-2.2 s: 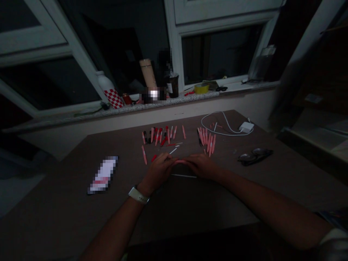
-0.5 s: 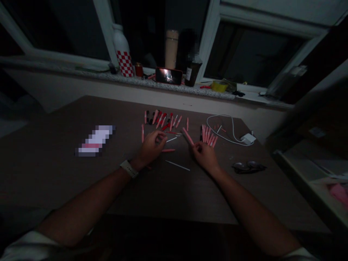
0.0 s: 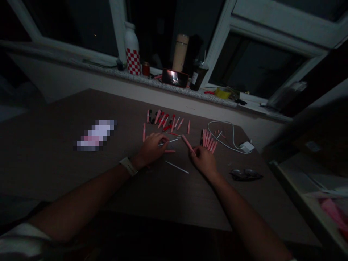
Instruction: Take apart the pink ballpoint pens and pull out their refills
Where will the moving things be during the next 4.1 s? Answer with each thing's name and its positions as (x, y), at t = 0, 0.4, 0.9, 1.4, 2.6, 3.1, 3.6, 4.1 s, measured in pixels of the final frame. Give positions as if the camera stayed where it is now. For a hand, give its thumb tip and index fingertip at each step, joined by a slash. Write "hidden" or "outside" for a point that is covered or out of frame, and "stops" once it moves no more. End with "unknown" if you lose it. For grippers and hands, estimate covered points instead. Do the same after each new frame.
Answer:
pink ballpoint pen: (189, 146) (188, 148) (191, 154) stops
pink ballpoint pen: hidden hidden hidden hidden (210, 141) (210, 139) (206, 142) (201, 147)
left hand: (168, 142)/(168, 142) (169, 144)/(169, 144) (168, 144)/(169, 144) (168, 144)/(169, 144) (169, 146)/(169, 146) (171, 152)/(168, 149) (170, 150)/(167, 147) (174, 153)/(174, 148)
right hand: (192, 151)/(194, 153) (190, 152)/(192, 152) (205, 145)/(209, 149) (204, 147)/(210, 146) (209, 146)/(212, 143) (212, 142)/(213, 143) unknown

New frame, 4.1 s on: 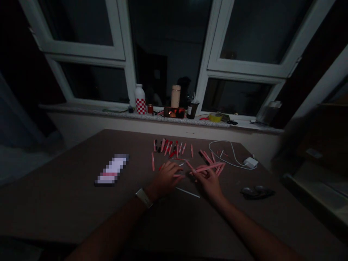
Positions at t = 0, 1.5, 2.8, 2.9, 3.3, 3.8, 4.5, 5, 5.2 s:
pink ballpoint pen: (207, 168) (186, 169) (185, 166) (189, 165) (195, 167) (196, 173) stops
left hand: (184, 177)/(183, 172) (180, 169)/(181, 161) (178, 165)/(176, 158) (180, 168)/(178, 160) (188, 181)/(188, 178) (183, 174)/(183, 171) (180, 169)/(179, 177) (181, 171)/(181, 174) (182, 171)/(180, 177)
right hand: (194, 171)/(196, 170) (193, 175)/(187, 178) (192, 175)/(187, 179) (193, 174)/(189, 178) (190, 177)/(189, 176) (193, 172)/(190, 176) (193, 173)/(189, 174) (194, 172)/(191, 179) (193, 173)/(191, 178)

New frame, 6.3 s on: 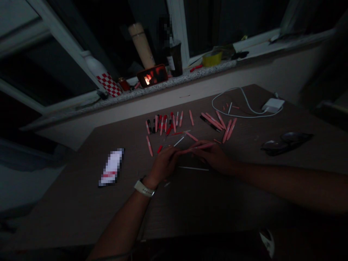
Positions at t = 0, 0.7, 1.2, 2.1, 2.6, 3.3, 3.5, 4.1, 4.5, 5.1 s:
pink ballpoint pen: (196, 149) (204, 143) (209, 141) (205, 144) (206, 144) (214, 140) (216, 139) (218, 139) (216, 139) (214, 139)
pink pen grip section: (181, 152) (178, 149) (176, 147) (180, 151) (179, 149) (176, 147) stops
left hand: (180, 153)/(183, 155) (178, 150)/(181, 148) (177, 149)/(179, 147) (181, 153)/(184, 151) (180, 151)/(182, 148) (176, 149)/(177, 147) stops
right hand: (191, 150)/(191, 153) (195, 142)/(195, 148) (199, 139)/(198, 143) (194, 144)/(193, 151) (194, 144)/(194, 149) (202, 139)/(203, 143) (204, 138)/(205, 141) (205, 138)/(206, 141) (204, 139)/(205, 141) (202, 139)/(203, 143)

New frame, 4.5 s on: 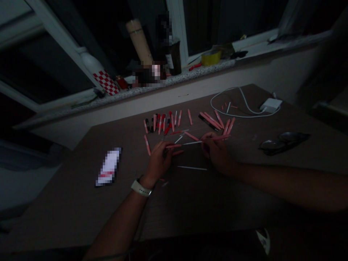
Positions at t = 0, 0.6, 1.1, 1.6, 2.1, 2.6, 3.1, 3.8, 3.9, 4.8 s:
pink ballpoint pen: (215, 139) (213, 139) (212, 138) (209, 139) (215, 136) (217, 135) (220, 136) (216, 137) (216, 138) (204, 143)
pink pen grip section: (173, 146) (173, 147) (176, 150) (179, 152) (174, 149) (172, 147) (171, 145) (176, 153) (176, 153) (182, 167)
left hand: (174, 147)/(176, 145) (175, 148)/(176, 146) (179, 153)/(180, 150) (181, 155)/(184, 151) (178, 150)/(177, 148) (175, 148)/(172, 148) (173, 147)/(174, 144) (181, 155)/(181, 151) (181, 155)/(181, 151) (175, 152)/(176, 152)
right hand: (203, 139)/(203, 141) (200, 138)/(201, 143) (199, 139)/(201, 145) (196, 140)/(199, 146) (202, 137)/(203, 143) (204, 135)/(205, 140) (206, 133)/(208, 139) (203, 135)/(206, 140) (202, 136)/(205, 140) (190, 145)/(196, 146)

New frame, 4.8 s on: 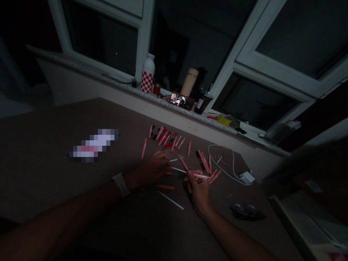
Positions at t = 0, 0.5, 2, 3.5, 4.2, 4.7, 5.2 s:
pink ballpoint pen: (199, 176) (198, 175) (207, 174) (203, 174) stops
right hand: (189, 171)/(190, 175) (189, 170)/(188, 175) (198, 167)/(198, 172) (194, 167)/(194, 173) (193, 167)/(192, 172) stops

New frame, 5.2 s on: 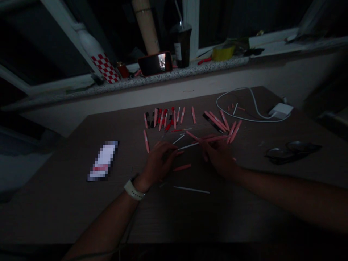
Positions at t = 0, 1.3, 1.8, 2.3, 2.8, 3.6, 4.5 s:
pink ballpoint pen: (214, 139) (206, 145) (195, 154) (193, 142) (197, 141) (191, 145) (195, 151)
pink pen grip section: (182, 167) (182, 167) (182, 167) (183, 167) (183, 166) (160, 138) (161, 140)
left hand: (177, 151)/(178, 149) (171, 147)/(171, 145) (166, 145)/(165, 145) (185, 168)/(181, 157) (187, 170)/(184, 164) (156, 140)/(159, 137) (156, 141)/(160, 140)
right hand: (199, 138)/(199, 143) (201, 140)/(197, 146) (188, 156)/(188, 154) (193, 147)/(191, 145) (195, 143)/(193, 143) (190, 150)/(190, 146) (190, 153)/(189, 149)

